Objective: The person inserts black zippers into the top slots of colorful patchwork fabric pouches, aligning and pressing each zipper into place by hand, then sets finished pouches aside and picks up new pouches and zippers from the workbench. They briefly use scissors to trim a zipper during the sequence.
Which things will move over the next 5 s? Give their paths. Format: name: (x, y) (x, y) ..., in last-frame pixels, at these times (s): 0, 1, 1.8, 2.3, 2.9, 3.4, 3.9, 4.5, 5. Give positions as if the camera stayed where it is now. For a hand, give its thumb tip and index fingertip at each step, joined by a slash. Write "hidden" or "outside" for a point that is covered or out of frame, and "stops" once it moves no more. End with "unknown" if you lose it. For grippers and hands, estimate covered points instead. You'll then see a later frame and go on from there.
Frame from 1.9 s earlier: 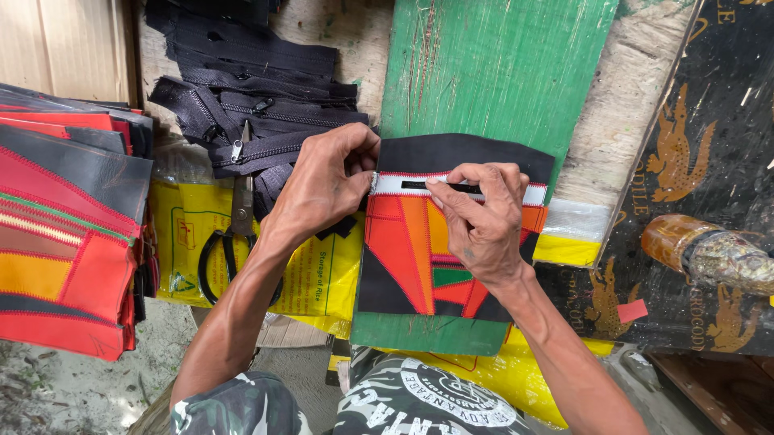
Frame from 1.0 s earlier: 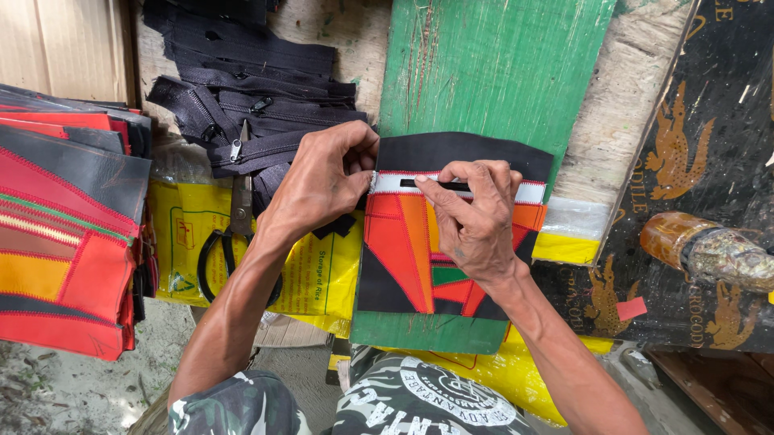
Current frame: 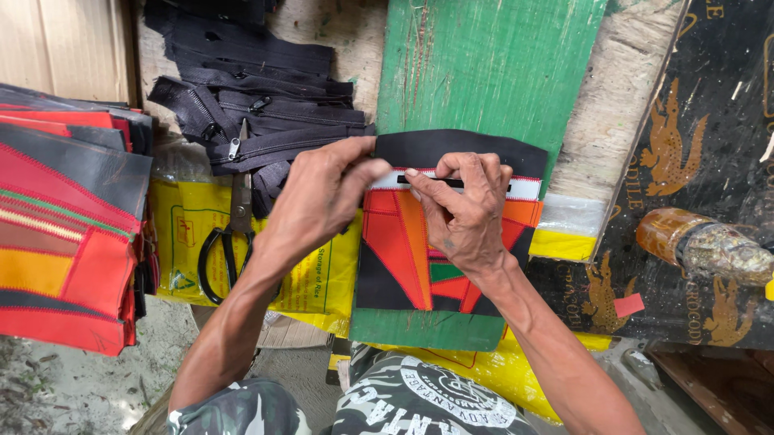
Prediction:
patchwork pouch panel with orange stripes: (445, 224) (486, 269) (525, 287) (510, 301) (513, 368) outside (564, 244) (535, 199) (530, 190)
left hand: (379, 176)/(374, 148) (435, 238)/(452, 224) (560, 261)/(592, 242) (442, 261)/(458, 246) (445, 301)/(436, 267) (444, 376)/(476, 371) (408, 360)/(432, 345) (522, 345)/(527, 298) (463, 327)/(433, 277)
right hand: (417, 189)/(408, 172) (492, 234)/(490, 223) (593, 251)/(595, 240) (571, 264)/(583, 250) (600, 308)/(649, 288) (711, 413)/(763, 380) (617, 387)/(606, 379) (549, 335)/(551, 327) (573, 327)/(586, 320)

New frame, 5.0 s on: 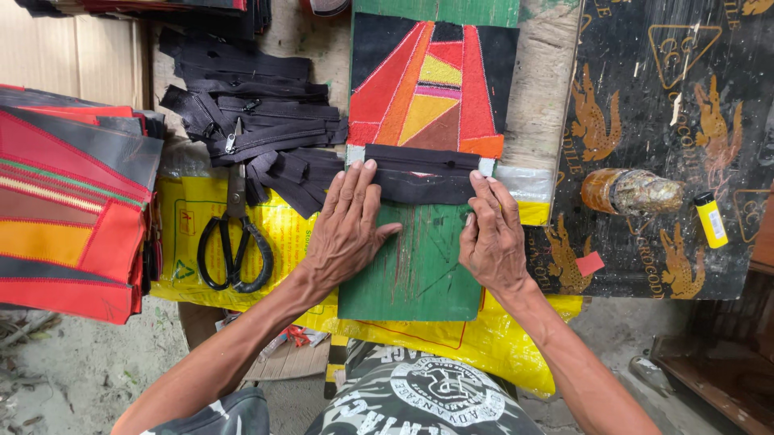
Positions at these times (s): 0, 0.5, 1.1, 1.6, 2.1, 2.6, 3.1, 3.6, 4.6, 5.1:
patchwork pouch panel with orange stripes: (428, 111) (441, 113) (419, 87) (403, 84) (425, 83) (416, 82) (416, 83) (420, 86) (417, 88) (417, 96)
left hand: (400, 226)/(373, 184) (462, 218)/(449, 183) (444, 207)/(422, 164) (386, 191)/(357, 151) (467, 201)/(447, 156) (414, 192)/(387, 155) (404, 192)/(376, 152) (429, 201)/(398, 154) (423, 214)/(402, 174) (422, 234)/(393, 179)
right hand: (474, 213)/(475, 197) (483, 157)/(504, 149) (448, 135)/(471, 124) (447, 133)/(464, 122) (469, 133)/(485, 124) (457, 129)/(478, 121) (461, 133)/(478, 124) (462, 136)/(482, 126) (475, 188)/(460, 175) (491, 198)/(473, 178)

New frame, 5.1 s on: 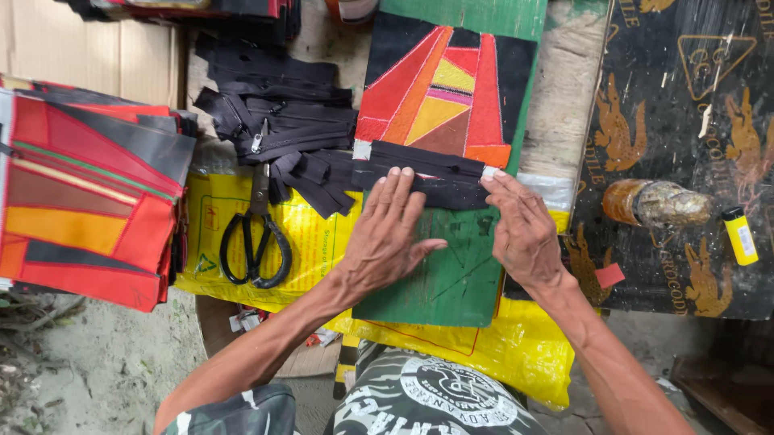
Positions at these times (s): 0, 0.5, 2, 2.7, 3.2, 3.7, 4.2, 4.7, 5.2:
patchwork pouch panel with orange stripes: (441, 115) (442, 107) (493, 208) (464, 216) (456, 213) (157, 235) outside stops
left hand: (441, 242)/(415, 191) (407, 213)/(376, 173) (375, 228)/(377, 203) (414, 185)/(405, 162) (401, 165)/(393, 162) (39, 278)/(58, 291) (276, 158)/(288, 145) outside outside
right hand: (507, 212)/(491, 192) (492, 204)/(481, 177) (591, 239)/(607, 214) (524, 174)/(517, 166) (516, 176)/(509, 169) (524, 212)/(519, 180) (749, 165)/(711, 212) outside outside

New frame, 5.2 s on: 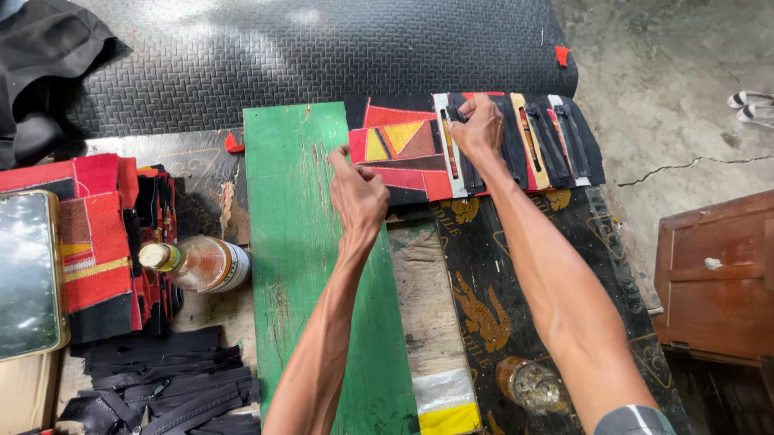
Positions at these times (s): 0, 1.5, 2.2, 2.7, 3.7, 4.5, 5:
patchwork pouch panel with dark brown stripe: (414, 147) (351, 249) (300, 368) stops
black zipper: (466, 147) (550, 189) outside outside outside (363, 430) outside
left hand: (379, 175)/(348, 150) (301, 316)/(283, 298) outside outside outside outside outside
right hand: (446, 120)/(463, 107) (552, 209)/(554, 197) outside outside outside outside outside

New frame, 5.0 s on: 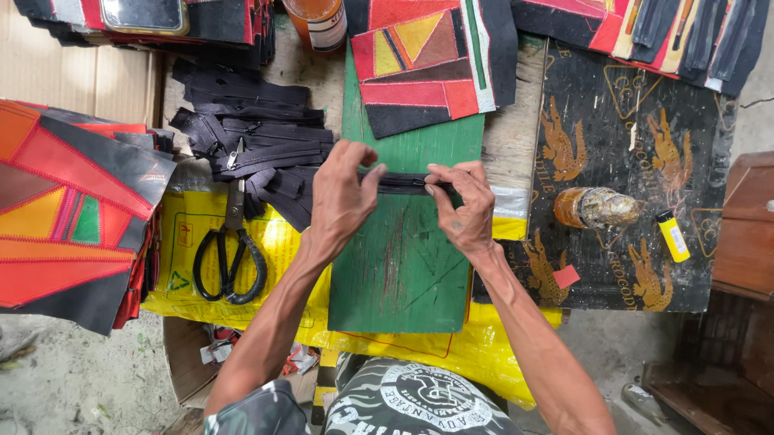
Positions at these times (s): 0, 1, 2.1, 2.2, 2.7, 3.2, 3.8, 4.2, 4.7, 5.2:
patchwork pouch panel with dark brown stripe: (431, 60) (431, 60) (443, 96) (416, 237) (392, 277) (391, 264) (394, 250) (400, 205) (400, 198) (398, 197)
left hand: (381, 169)/(370, 159) (364, 180)/(359, 174) (367, 170)/(370, 138) (358, 246)/(362, 213) (355, 253)/(354, 232) (354, 239)/(355, 224) (364, 233)/(361, 205) (369, 182)/(365, 156) (369, 172)/(365, 146) (367, 170)/(363, 149)
right hand: (429, 186)/(431, 165) (429, 187)/(432, 169) (624, 142)/(652, 90) (616, 202)/(563, 155) (453, 242)/(462, 216) (451, 224)/(460, 198) (453, 220)/(460, 194) (457, 163)/(468, 141) (451, 160)/(463, 131) (450, 159)/(462, 132)

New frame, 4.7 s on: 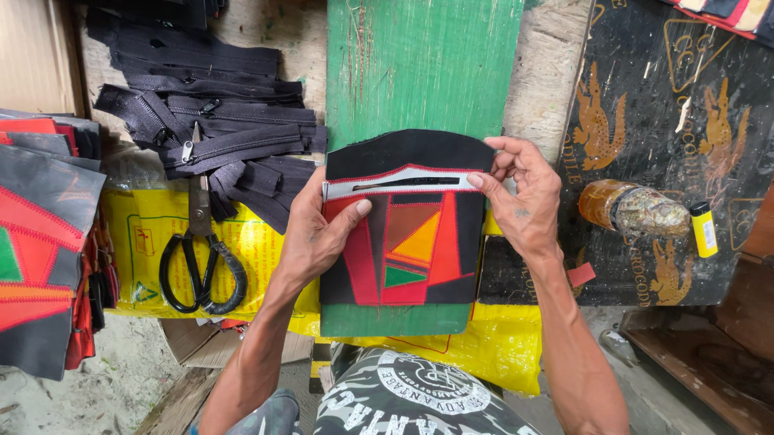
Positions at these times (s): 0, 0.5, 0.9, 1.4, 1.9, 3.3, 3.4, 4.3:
left hand: (369, 203)/(363, 168) (367, 198)/(361, 169) (368, 197)/(362, 167) (369, 197)/(363, 167) (370, 198)/(363, 164) (368, 184)/(360, 160) (368, 185)/(360, 161) (366, 177)/(375, 158)
right hand: (470, 178)/(487, 143) (470, 176)/(486, 142) (471, 176)/(487, 142) (470, 175)/(486, 141) (467, 174)/(485, 140) (462, 188)/(463, 177) (462, 186)/(463, 177) (483, 193)/(477, 177)

